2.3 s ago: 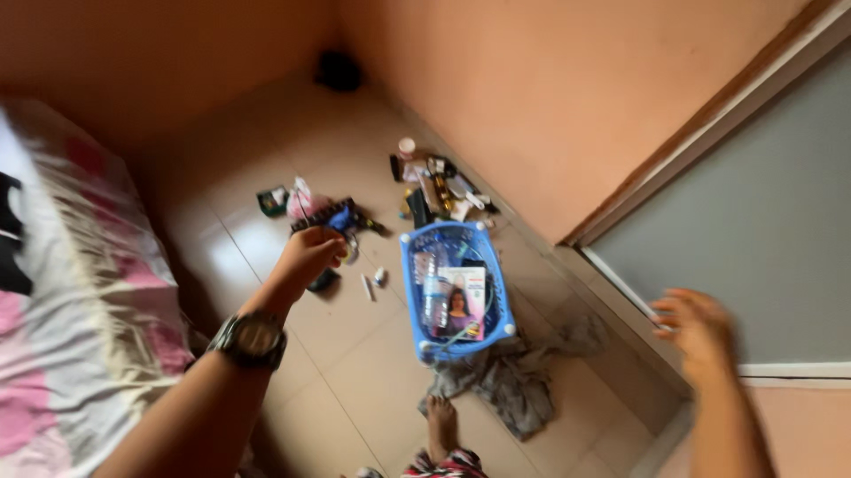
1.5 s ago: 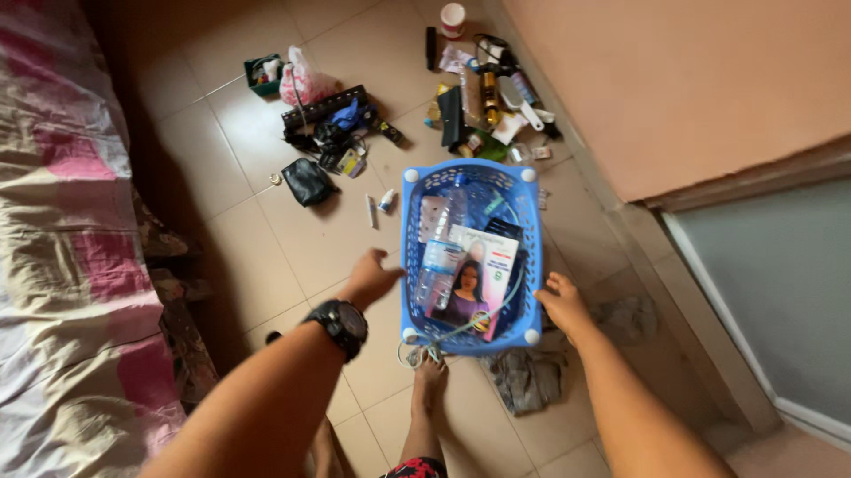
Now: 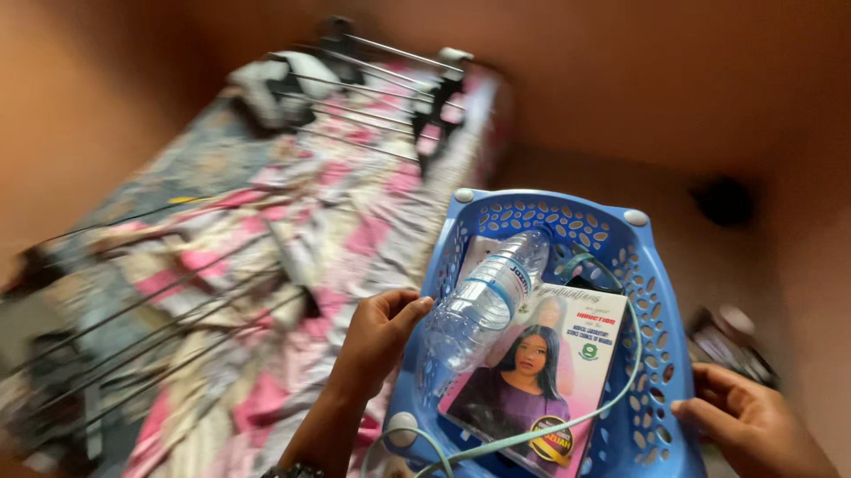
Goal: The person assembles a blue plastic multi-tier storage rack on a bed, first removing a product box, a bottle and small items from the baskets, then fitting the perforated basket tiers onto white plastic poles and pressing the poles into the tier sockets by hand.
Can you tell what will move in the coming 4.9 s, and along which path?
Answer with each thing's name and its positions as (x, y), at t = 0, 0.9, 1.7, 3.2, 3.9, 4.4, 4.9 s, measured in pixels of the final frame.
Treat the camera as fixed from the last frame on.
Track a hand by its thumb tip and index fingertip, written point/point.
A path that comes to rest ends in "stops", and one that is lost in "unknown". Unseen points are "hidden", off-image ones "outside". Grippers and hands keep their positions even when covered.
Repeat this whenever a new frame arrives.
blue plastic tiered rack: (548, 339) (179, 342) (201, 343) (110, 358) (135, 344) (153, 362) (176, 348)
clear water bottle with blue cap: (481, 305) (481, 305) (100, 319) (393, 229) (398, 173) (338, 178) (236, 193)
left hand: (427, 302)/(432, 307) (41, 384)/(59, 390) (154, 340)/(87, 328) (321, 309)/(296, 246) (248, 303)/(189, 285) (242, 317)/(205, 310) (251, 329)/(212, 316)
right hand: (678, 406)/(668, 377) (276, 296)/(271, 295) (281, 298)/(281, 268) (386, 216)/(383, 173) (393, 162)/(397, 145) (332, 179)/(331, 160) (234, 166)/(244, 166)

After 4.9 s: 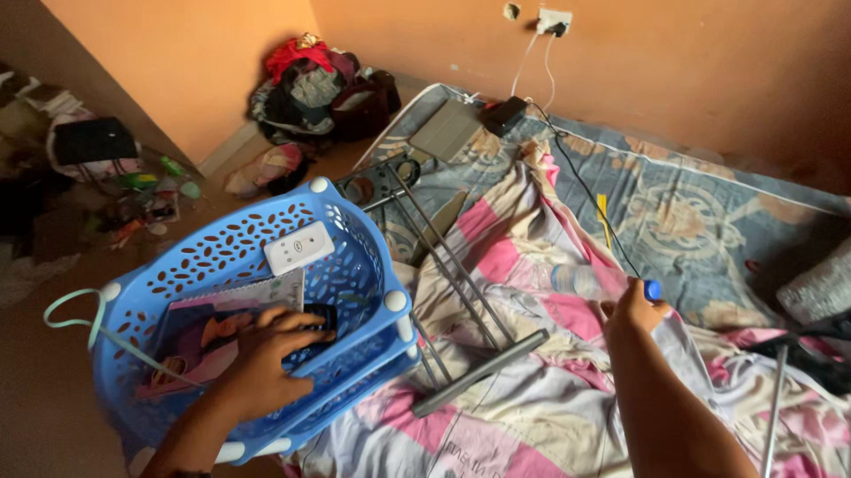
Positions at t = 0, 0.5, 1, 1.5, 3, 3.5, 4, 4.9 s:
blue plastic tiered rack: (253, 332) (252, 328) (251, 329) (268, 329) (120, 304) (120, 304) (120, 304) (261, 298)
clear water bottle with blue cap: (594, 283) (572, 256) stops
pale green cable: (113, 335) (113, 335) (113, 335) (113, 335) (119, 340) (119, 319) (260, 204) outside
left hand: (306, 386)/(331, 336) (298, 393)/(326, 342) (332, 377)/(328, 311) (216, 282)/(191, 252) (71, 323)/(102, 320) outside outside (412, 341)/(430, 282)
right hand: (637, 276)/(647, 286) (602, 289)/(601, 292) (489, 280)/(485, 265) (279, 335)/(287, 304) (302, 340)/(322, 317) (58, 330)/(104, 288) outside outside

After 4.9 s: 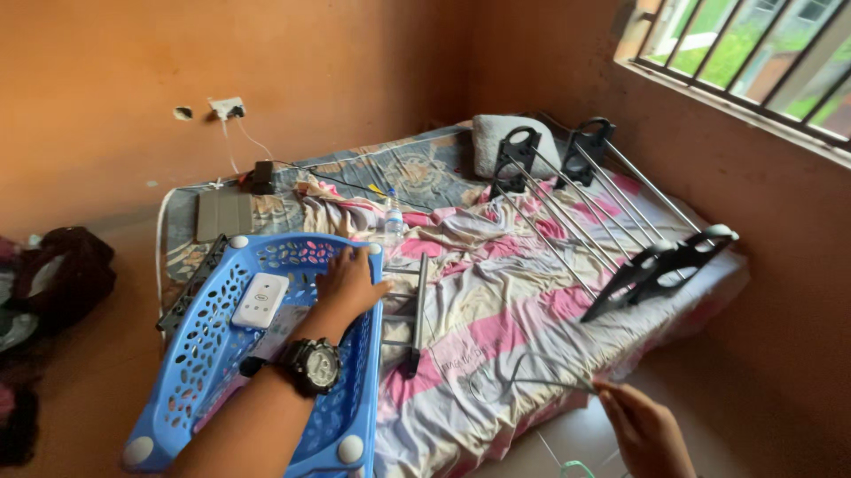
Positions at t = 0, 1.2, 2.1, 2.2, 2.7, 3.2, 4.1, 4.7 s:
blue plastic tiered rack: (266, 358) (263, 369) (287, 359) (299, 357) (314, 347) (331, 344) (346, 365) (346, 365)
pale green cable: (558, 385) hidden (423, 203) stops
spiral notebook with woman's portrait: (246, 372) (246, 372) (246, 372) (246, 372) (246, 372) (246, 372) (285, 383) (311, 363)
left hand: (388, 288)/(364, 251) (380, 326)/(356, 286) (370, 302)/(341, 280) (330, 316)/(295, 303) (199, 439)/(152, 412) (212, 387)/(212, 386) (254, 340)/(255, 333) (144, 360)/(147, 352)
right hand: (604, 401)/(598, 387) (514, 223)/(512, 229) (390, 234)/(382, 220) (389, 250)/(379, 236) (323, 354)/(306, 333) (320, 357)/(308, 336) (320, 416)/(386, 340) (380, 377)/(401, 346)

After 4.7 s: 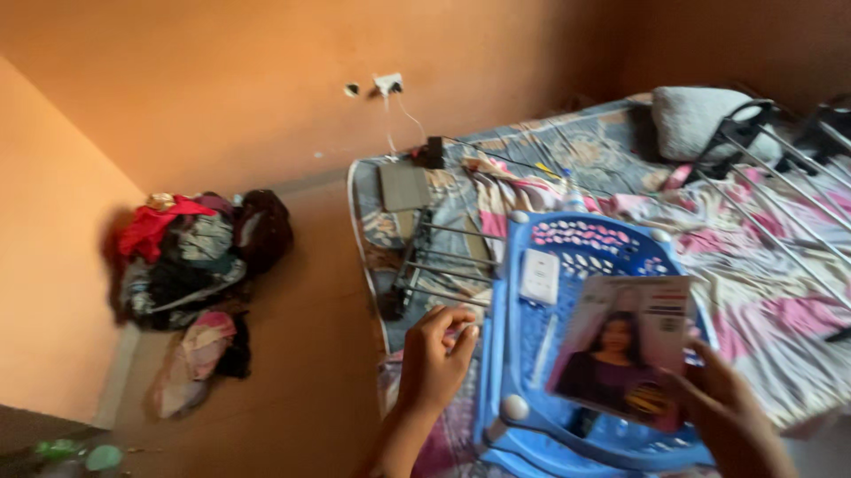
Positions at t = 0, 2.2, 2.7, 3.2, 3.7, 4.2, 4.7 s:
spiral notebook with woman's portrait: (622, 349) (353, 223) (387, 189) stops
small white rectangular device: (539, 276) (539, 276) (539, 276) (539, 276) (539, 276) (561, 321) (561, 244)
black vented hairbrush: (582, 420) (582, 420) (582, 420) (582, 420) (582, 420) (639, 356) (655, 305)
left hand: (471, 324)/(469, 316) (343, 224)/(341, 221) (388, 196)/(385, 196) (396, 200)/(395, 199) (550, 223)/(564, 214) (551, 307)/(565, 309) (558, 246)/(569, 244)

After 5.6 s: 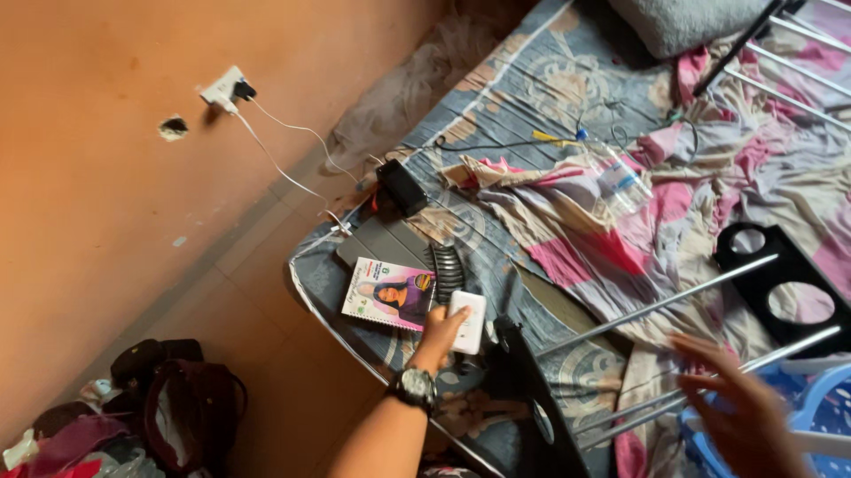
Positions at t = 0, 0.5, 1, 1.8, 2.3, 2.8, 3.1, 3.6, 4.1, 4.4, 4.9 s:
blue plastic tiered rack: (791, 425) (791, 425) (791, 425) (801, 381) (808, 396) (786, 402) (779, 412) outside outside outside outside
small white rectangular device: (465, 323) (436, 306) (451, 306) stops
black vented hairbrush: (448, 276) (440, 269) (400, 268) stops
left hand: (473, 302)/(474, 307) (448, 297)/(435, 287) (463, 263)/(459, 258) outside outside outside outside outside outside outside outside

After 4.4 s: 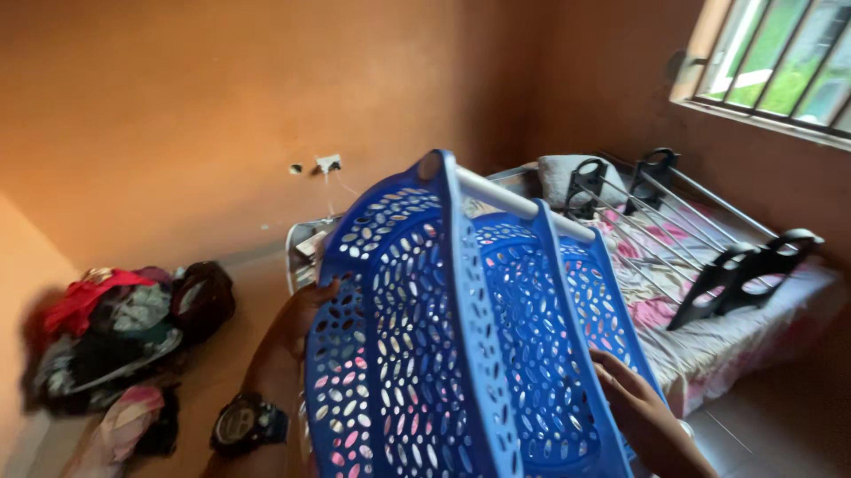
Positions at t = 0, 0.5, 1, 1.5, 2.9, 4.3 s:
blue plastic tiered rack: (465, 332) (486, 333) (552, 282) (497, 258) (441, 319) (460, 328)
left hand: (337, 279)/(358, 281) (383, 260)/(396, 268) (450, 204)/(437, 203) (398, 244)/(400, 237) (436, 391)/(442, 388) (487, 293)/(466, 271)
right hand: (599, 368)/(579, 358) (570, 368)/(604, 309) (540, 273)/(577, 235) (627, 210)/(652, 180) (526, 241)/(539, 255) (533, 303)/(545, 326)

